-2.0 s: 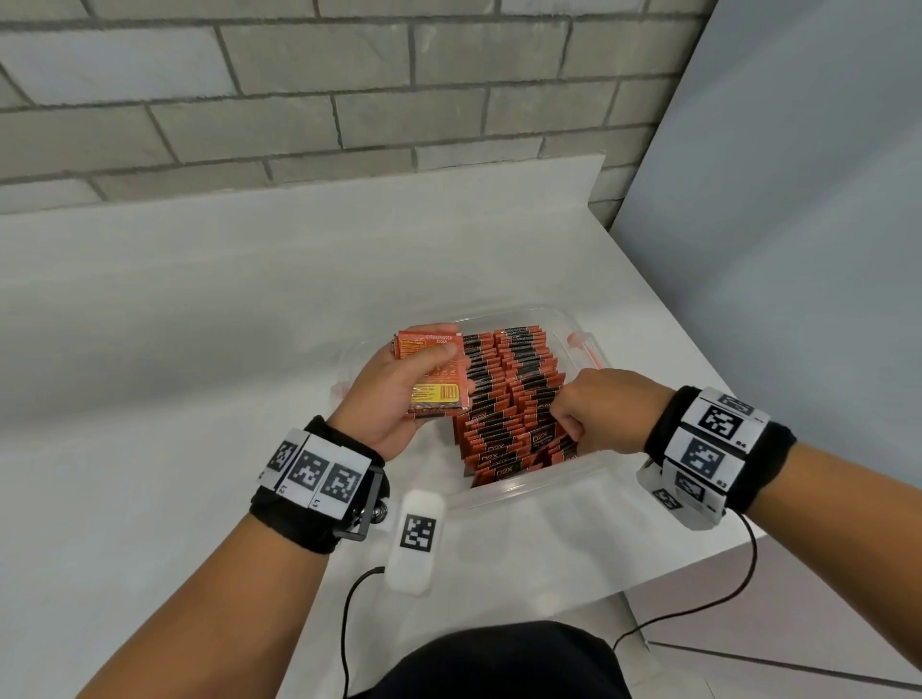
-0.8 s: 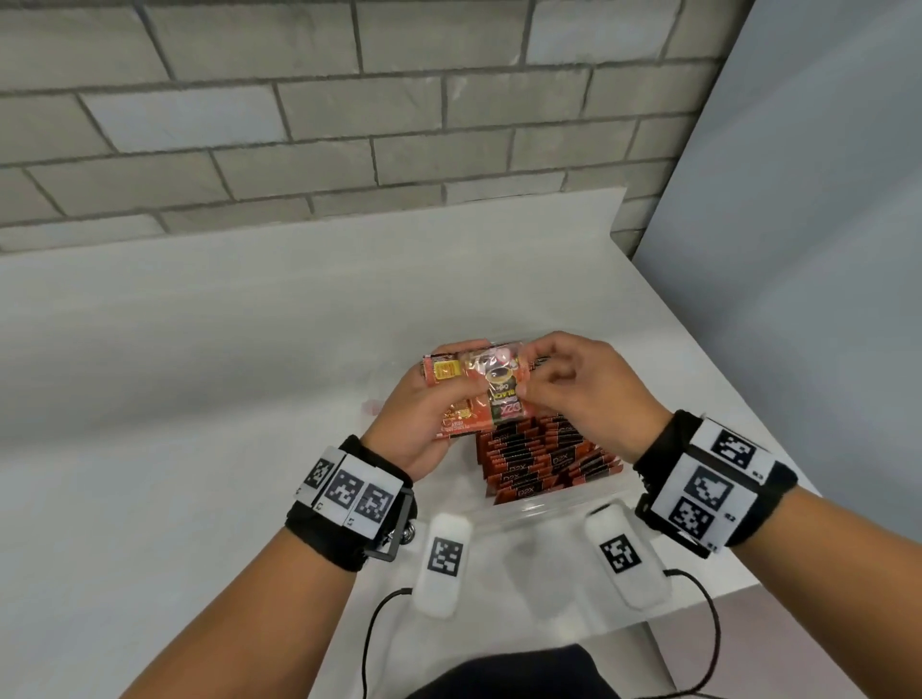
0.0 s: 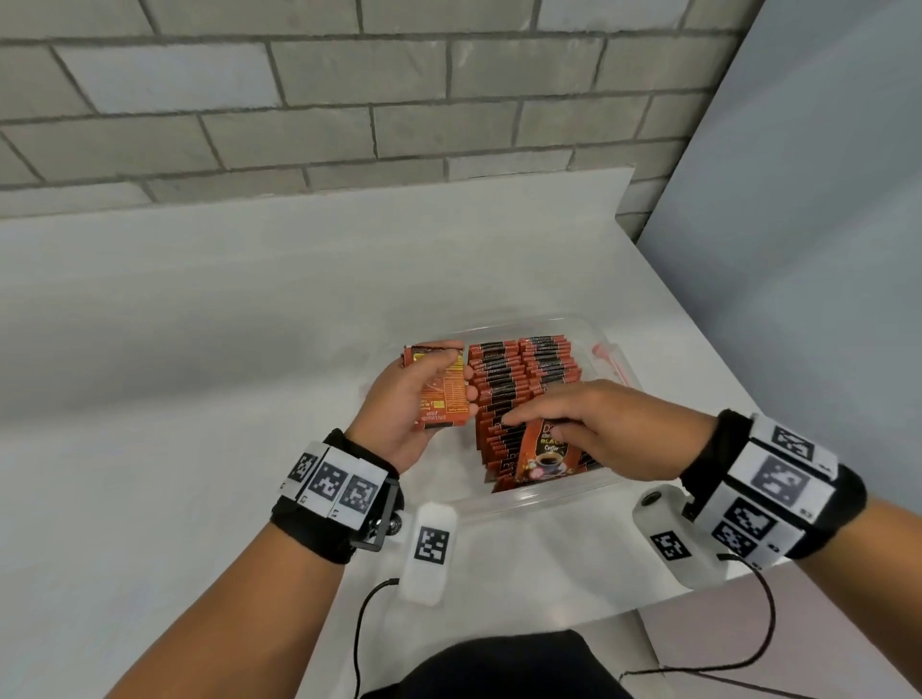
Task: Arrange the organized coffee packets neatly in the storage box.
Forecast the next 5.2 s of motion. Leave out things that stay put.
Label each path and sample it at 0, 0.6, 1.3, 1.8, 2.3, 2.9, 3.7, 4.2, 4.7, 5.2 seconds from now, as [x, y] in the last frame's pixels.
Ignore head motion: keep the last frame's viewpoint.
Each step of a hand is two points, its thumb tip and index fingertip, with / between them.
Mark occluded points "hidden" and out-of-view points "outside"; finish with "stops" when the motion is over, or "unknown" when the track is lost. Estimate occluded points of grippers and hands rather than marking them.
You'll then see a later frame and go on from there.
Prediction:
red coffee packet: [442, 386] [442, 387] [445, 385] [486, 387] [480, 390] [530, 402] hidden hidden hidden hidden
red coffee packet: hidden hidden hidden [447, 384] [453, 364] [442, 384] [439, 390] [439, 392] [457, 386] [514, 373]
left hand: [457, 351]/[469, 346] [456, 351]/[471, 347] [447, 360]/[470, 349] [493, 374]/[499, 348] [487, 366]/[489, 335] [460, 334]/[463, 333] [458, 350]/[466, 341] [457, 351]/[465, 344] [467, 365]/[482, 356] [497, 329]/[521, 339]
right hand: [549, 422]/[498, 413] [527, 471]/[528, 471] [533, 469]/[544, 468] [506, 386]/[503, 346] [503, 414]/[510, 403] [542, 376]/[524, 370] [534, 463]/[524, 468] [544, 462]/[543, 471] [525, 424]/[529, 417] [536, 349]/[539, 335]

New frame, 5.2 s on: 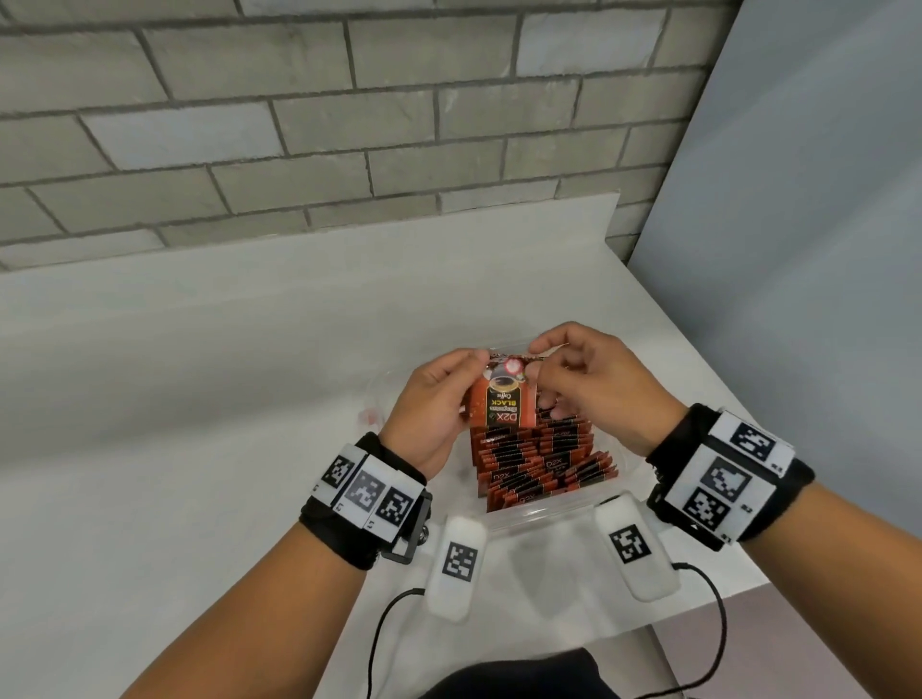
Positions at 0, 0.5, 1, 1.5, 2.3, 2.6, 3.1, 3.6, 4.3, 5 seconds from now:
red coffee packet: [503, 393] [584, 393] [590, 457] hidden hidden hidden hidden hidden hidden hidden
left hand: [485, 352]/[508, 361] [472, 377]/[469, 376] [495, 409]/[491, 424] [501, 413]/[500, 426] [500, 413]/[508, 419] [502, 412]/[514, 417] [511, 416]/[525, 419] [497, 387]/[478, 390] [509, 414]/[522, 420] [513, 413]/[524, 417]
right hand: [523, 370]/[525, 357] [594, 377]/[578, 375] [600, 443]/[575, 462] [592, 462]/[578, 474] [595, 468]/[588, 473] [571, 453]/[573, 452] [585, 427]/[585, 443] [594, 424]/[594, 429] [583, 418]/[567, 425] [592, 424]/[582, 438]

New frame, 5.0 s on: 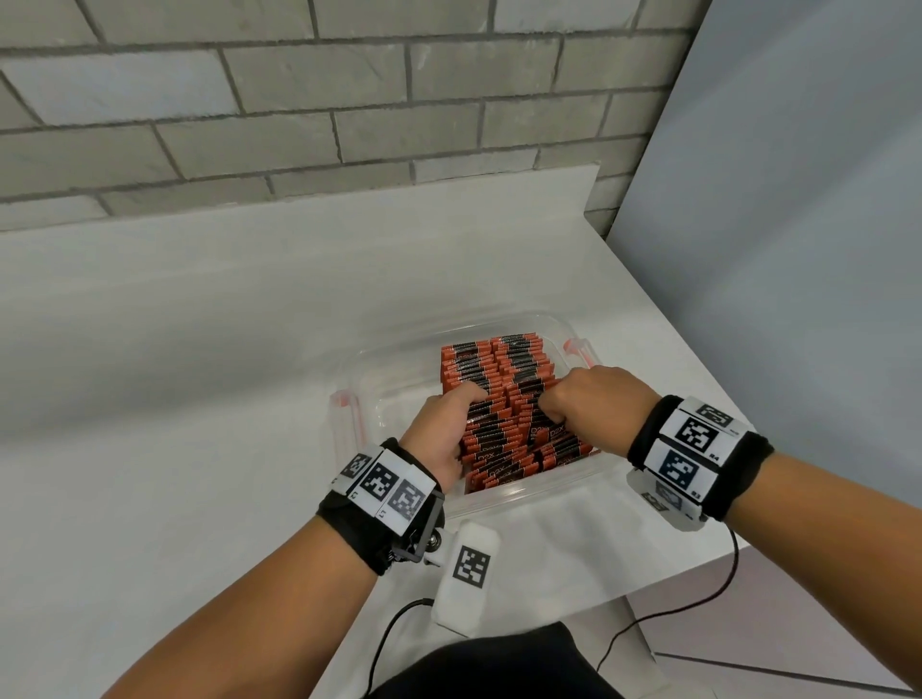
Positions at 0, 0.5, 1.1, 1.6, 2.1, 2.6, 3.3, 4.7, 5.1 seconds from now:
left hand: [492, 392]/[504, 396] [492, 392]/[506, 394] [485, 389]/[500, 398] [476, 363]/[493, 380] [470, 358]/[471, 376] [450, 327]/[439, 358] [456, 309]/[482, 348] [496, 379]/[515, 406] [494, 375]/[515, 391]
right hand: [571, 402]/[561, 416] [572, 406]/[566, 420] [559, 404]/[554, 412] [530, 346]/[559, 346] [531, 340]/[565, 346] [539, 323]/[554, 349] [531, 296]/[527, 335] [537, 362]/[546, 392] [522, 361]/[538, 390]

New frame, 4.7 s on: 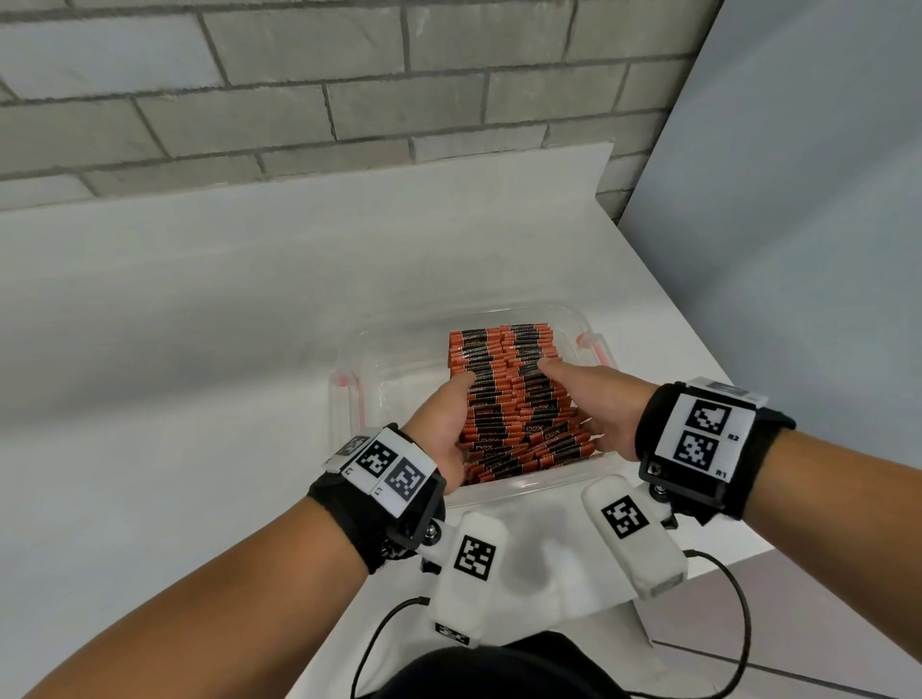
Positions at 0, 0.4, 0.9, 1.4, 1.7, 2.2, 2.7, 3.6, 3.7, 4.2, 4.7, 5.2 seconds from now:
left hand: [491, 377]/[511, 406] [489, 373]/[511, 391] [488, 370]/[512, 391] [494, 373]/[519, 392] [492, 378]/[515, 395] [492, 375]/[518, 396] [471, 360]/[479, 393] [481, 339]/[488, 357] [455, 330]/[476, 355] [458, 304]/[485, 341] [378, 322]/[403, 342] [341, 489]/[337, 471]
right hand: [536, 359]/[546, 389] [520, 358]/[537, 387] [527, 363]/[533, 391] [523, 368]/[520, 407] [523, 365]/[532, 394] [518, 361]/[530, 391] [545, 331]/[552, 367] [542, 316]/[563, 348] [545, 314]/[540, 356] [539, 302]/[530, 350] [588, 343]/[590, 345] [613, 414]/[613, 427]

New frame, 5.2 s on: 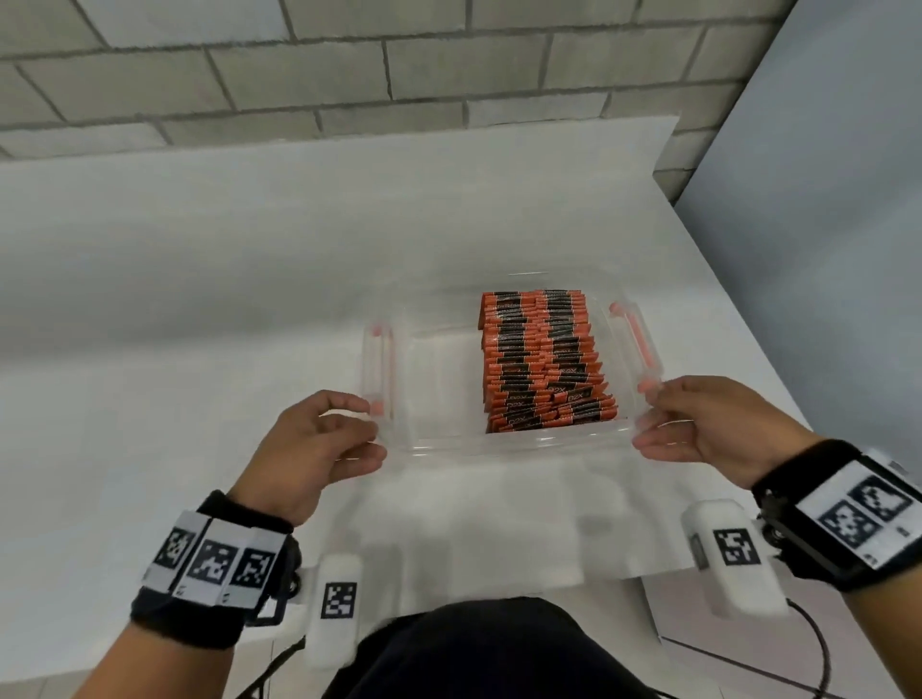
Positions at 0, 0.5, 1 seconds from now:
clear plastic storage box with pink latches: [509, 363] [450, 248] [435, 193]
block of red and black coffee packets: [543, 360] [478, 239] [459, 189]
left hand: [369, 431]/[367, 414] [356, 300]/[340, 285] [352, 238]/[337, 224]
right hand: [644, 390]/[643, 403] [560, 275]/[566, 256] [536, 240]/[543, 206]

